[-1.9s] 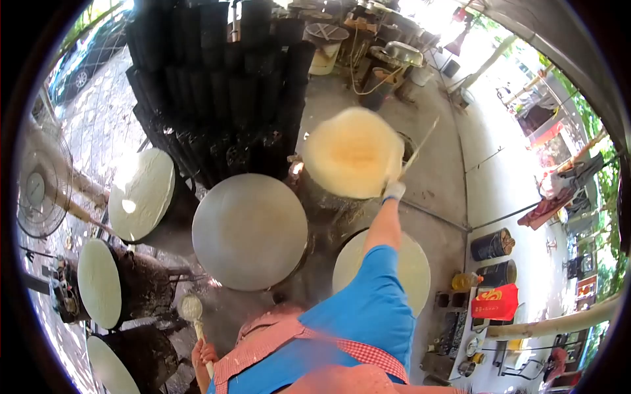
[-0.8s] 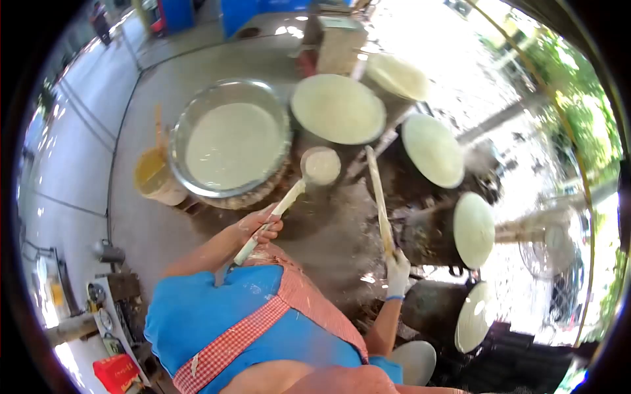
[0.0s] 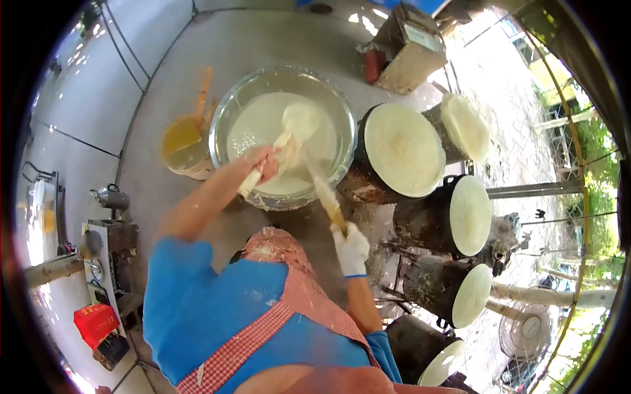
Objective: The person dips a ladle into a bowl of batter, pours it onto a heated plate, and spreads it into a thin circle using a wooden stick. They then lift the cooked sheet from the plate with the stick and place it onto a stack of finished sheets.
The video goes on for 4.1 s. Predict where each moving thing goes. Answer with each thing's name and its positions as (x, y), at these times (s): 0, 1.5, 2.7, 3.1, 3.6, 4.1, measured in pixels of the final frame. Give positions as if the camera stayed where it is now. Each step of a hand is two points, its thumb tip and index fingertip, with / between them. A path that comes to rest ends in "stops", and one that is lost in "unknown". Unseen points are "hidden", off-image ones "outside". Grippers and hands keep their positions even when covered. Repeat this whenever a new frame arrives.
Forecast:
ladle with pale wooden handle: (279, 146) outside (410, 367) (411, 369) (410, 353) (411, 346)
long flat wooden spreading stick: (323, 192) outside outside outside outside outside
left hand: (281, 148)/(281, 153) outside (409, 357)/(415, 366) (408, 357)/(416, 366) (407, 342)/(415, 348) (404, 342)/(411, 341)
right hand: (334, 227)/(344, 227) outside outside outside outside outside

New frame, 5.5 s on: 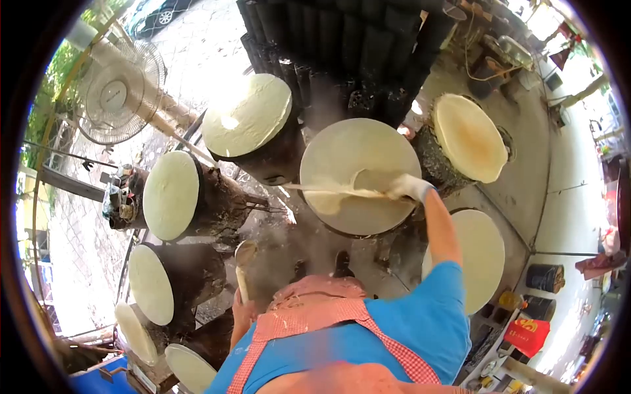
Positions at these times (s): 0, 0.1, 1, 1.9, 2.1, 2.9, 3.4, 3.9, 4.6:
ladle with pale wooden handle: (242, 278) (239, 275) (219, 289) (252, 274) (255, 273) (235, 273) (290, 219) (277, 252) (228, 308)
long flat wooden spreading stick: (345, 191) (372, 216) (320, 241) (404, 225) (418, 175) (406, 207) (400, 229) (335, 252) (237, 189)
left hand: (251, 302)/(241, 286) (246, 300)/(238, 284) (218, 311)/(218, 314) (249, 291)/(243, 299) (250, 290)/(248, 300) (232, 283)/(227, 292) (296, 231)/(291, 227) (275, 257)/(280, 255) (232, 313)/(234, 317)
right hand: (396, 198)/(393, 196) (424, 231)/(424, 232) (331, 269)/(337, 268) (398, 247)/(401, 243) (412, 209)/(411, 208) (401, 229)/(405, 227) (394, 264)/(401, 262) (345, 282)/(353, 278) (267, 216)/(276, 210)

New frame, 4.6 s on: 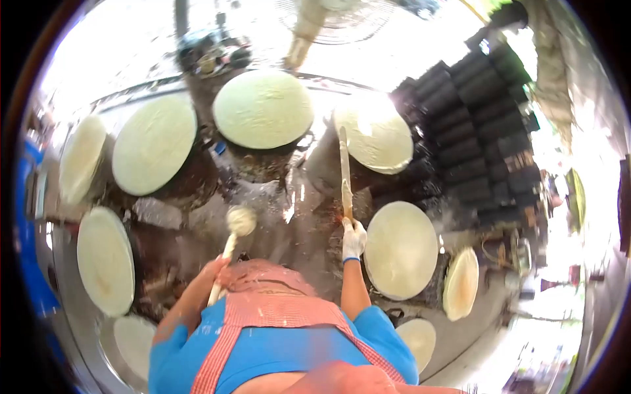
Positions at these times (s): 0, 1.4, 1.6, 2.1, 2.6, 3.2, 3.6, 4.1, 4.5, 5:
ladle with pale wooden handle: (229, 248) (346, 114) (336, 104) (292, 112) (272, 189) (269, 192) (211, 220) (159, 346) (202, 364) (196, 371)
long flat wooden spreading stick: (346, 179) (367, 142) (374, 147) (367, 145) (376, 143) (348, 143) (279, 168) (195, 222) (140, 305) (59, 305)
round thin cooked sheet: (106, 261) (106, 261) (106, 261) (106, 261) (106, 261) (106, 261) (106, 261) (106, 261) (106, 261) (73, 279)
left hand: (228, 255)/(227, 261) (350, 118)/(346, 119) (338, 103)/(329, 105) (283, 117)/(281, 125) (266, 195)/(270, 193) (264, 198)/(272, 194) (210, 224)/(213, 228) (170, 355)/(168, 349) (206, 366)/(208, 369) (202, 372)/(211, 380)
right hand: (349, 220)/(353, 221) (366, 166)/(369, 168) (371, 167)/(373, 169) (369, 165)/(372, 166) (383, 165)/(386, 164) (372, 179)/(366, 174) (331, 187)/(333, 176) (238, 232)/(246, 221) (146, 275)/(137, 269) (57, 260)/(57, 253)

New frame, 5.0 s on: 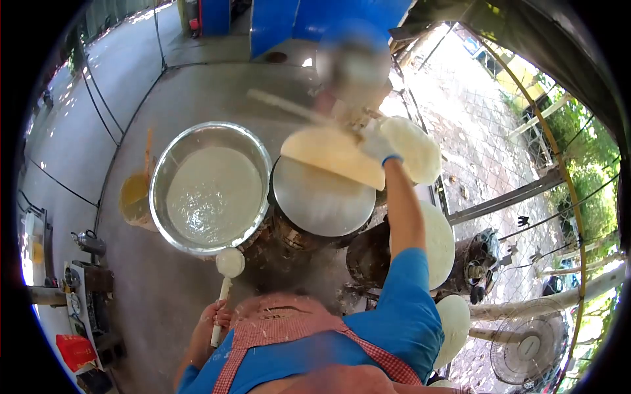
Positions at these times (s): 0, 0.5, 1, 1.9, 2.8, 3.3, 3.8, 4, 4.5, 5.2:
ladle with pale wooden handle: (224, 293) (274, 261) (274, 246) (194, 239) (132, 198) (216, 221) (328, 179) (318, 171) (299, 159) (245, 204)
long flat wooden spreading stick: (306, 114) (462, 142) (455, 162) (228, 234) (226, 220) (280, 266) (367, 237) (366, 228) (341, 182) (330, 186)
round thin cooked sheet: (332, 156) (413, 129) (407, 149) stops
left hand: (222, 298)/(217, 310) (267, 271)/(277, 263) (268, 253)/(278, 249) (198, 238)/(197, 241) (132, 196)/(126, 201) (214, 217)/(209, 218) (325, 189)/(320, 173) (313, 183)/(318, 162) (287, 178)/(293, 153) (234, 225)/(238, 201)
right hand: (359, 141)/(361, 139) (450, 144)/(449, 148) (434, 174)/(436, 182) (246, 242)/(259, 240) (235, 231)/(244, 233) (299, 292)/(305, 292) (368, 261)/(377, 250) (368, 248)/(371, 244) (346, 209)/(350, 210) (341, 216)/(339, 216)

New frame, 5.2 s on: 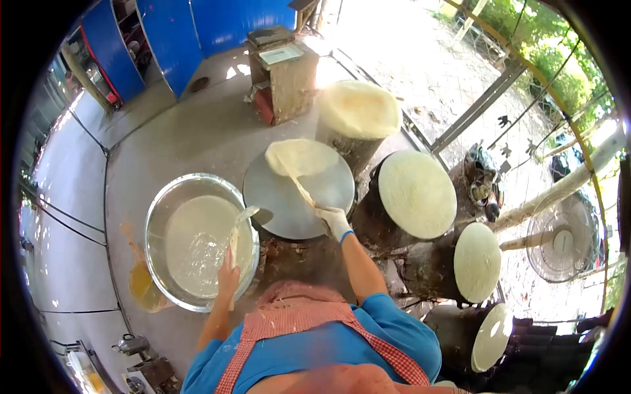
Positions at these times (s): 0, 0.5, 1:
ladle with pale wooden handle: (235, 246) (229, 272) (235, 289)
long flat wooden spreading stick: (301, 189) (334, 162) (301, 175)
left hand: (236, 270)/(227, 248) (244, 291)/(228, 277) (252, 305)/(237, 294)
right hand: (325, 212)/(324, 211) (345, 190)/(341, 190) (334, 184)/(331, 187)

